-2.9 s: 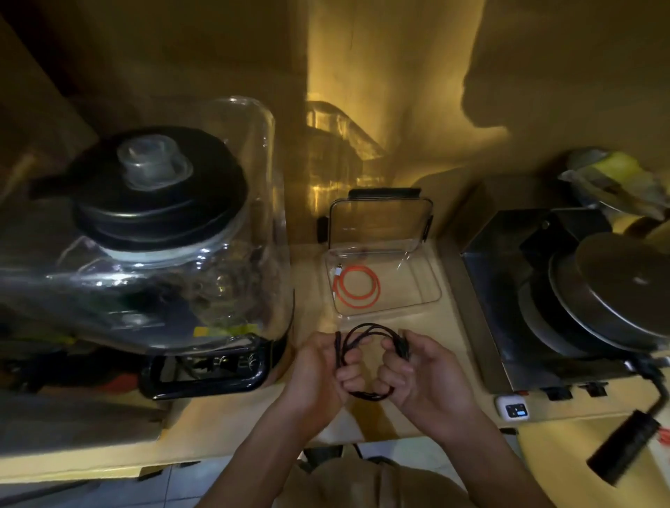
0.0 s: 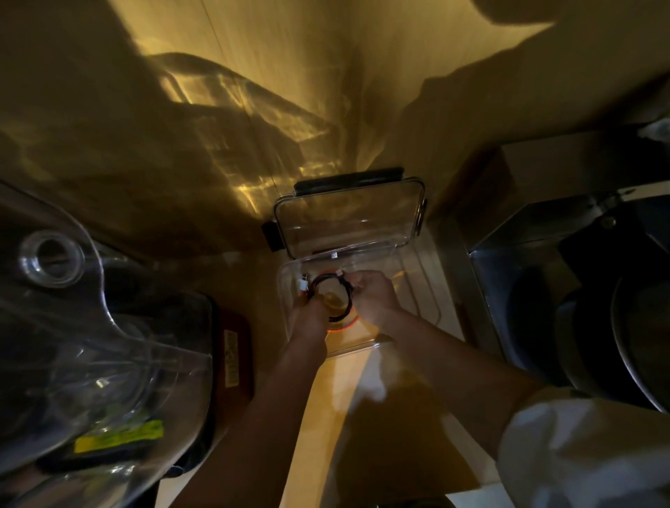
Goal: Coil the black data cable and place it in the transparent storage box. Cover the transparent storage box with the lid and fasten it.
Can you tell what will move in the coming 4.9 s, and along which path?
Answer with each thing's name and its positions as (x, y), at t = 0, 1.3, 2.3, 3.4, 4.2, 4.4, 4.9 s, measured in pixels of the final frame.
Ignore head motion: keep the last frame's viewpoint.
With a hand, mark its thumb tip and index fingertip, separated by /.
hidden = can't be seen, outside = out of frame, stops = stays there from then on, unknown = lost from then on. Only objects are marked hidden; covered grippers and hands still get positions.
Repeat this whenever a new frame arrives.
clear lid with black latches: (349, 217) (347, 215) (350, 216) (368, 274) (358, 285) (354, 287) (361, 290)
left hand: (323, 299)/(323, 292) (283, 231)/(273, 229) (270, 230)/(277, 220) (287, 310)/(267, 268) (279, 309)/(257, 272) (278, 308)/(254, 271) (292, 319)/(264, 279)
right hand: (350, 297)/(341, 284) (407, 223)/(408, 208) (440, 216)/(426, 195) (474, 261)/(464, 231) (468, 274)/(430, 263) (472, 281)/(422, 272) (475, 275)/(427, 278)

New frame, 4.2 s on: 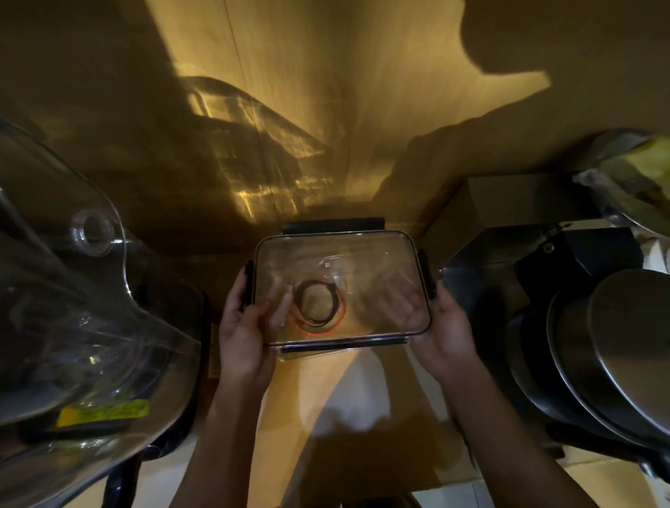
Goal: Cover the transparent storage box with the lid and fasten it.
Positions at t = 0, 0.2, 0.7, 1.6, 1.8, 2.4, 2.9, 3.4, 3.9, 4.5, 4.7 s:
clear lid with black latches: (340, 287) (336, 289) (342, 292) (336, 296) (338, 299) (336, 304) (337, 302) (342, 316) (346, 333) stops
transparent storage box: (342, 304) (342, 304) (342, 304) (339, 303) (339, 304) (337, 307) (338, 307) (343, 318) (347, 331) stops
left hand: (268, 304)/(250, 270) (267, 303)/(247, 268) (279, 313)/(256, 276) (322, 362)/(270, 285) (321, 363)/(280, 287) (320, 367)/(266, 293) (319, 362)/(275, 292) (321, 379)/(275, 303) (323, 401)/(282, 321) (323, 390)/(280, 336) (319, 395)/(270, 337)
right hand: (436, 284)/(405, 273) (438, 290)/(397, 280) (442, 286)/(402, 287) (418, 280)/(410, 275) (412, 288)/(408, 277) (404, 297)/(397, 292) (403, 300)/(393, 303) (407, 321)/(397, 325) (411, 340)/(414, 329) (408, 365)/(421, 324) (397, 366)/(424, 324)

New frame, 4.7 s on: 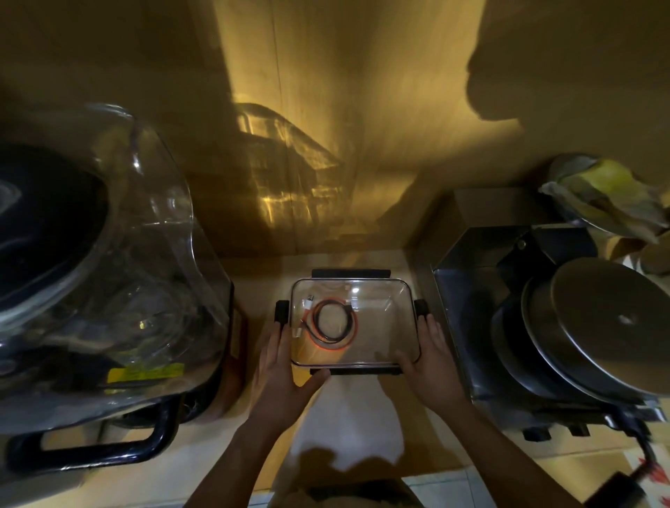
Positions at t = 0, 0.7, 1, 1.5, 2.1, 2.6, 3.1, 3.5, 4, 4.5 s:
clear lid with black latches: (354, 322) (354, 321) (354, 322) (353, 321) (352, 322) (352, 319) (354, 320) (354, 321) (353, 320) (346, 289)
transparent storage box: (354, 324) (354, 323) (354, 324) (353, 323) (352, 324) (352, 321) (355, 322) (354, 322) (353, 321) (346, 291)
left hand: (329, 367)/(286, 320) (300, 341)/(288, 324) (299, 341)/(293, 329) (330, 353)/(306, 312) (336, 367)/(315, 318) (355, 342)/(335, 292) (355, 337)/(334, 269) (355, 336)/(334, 268) (342, 381)/(335, 343) (337, 335)/(330, 313)
right hand: (396, 350)/(420, 314) (401, 348)/(411, 326) (403, 348)/(406, 328) (383, 352)/(404, 311) (377, 371)/(404, 315) (362, 352)/(387, 287) (360, 342)/(371, 267) (363, 336)/(370, 266) (376, 378)/(377, 337) (375, 326)/(372, 297)

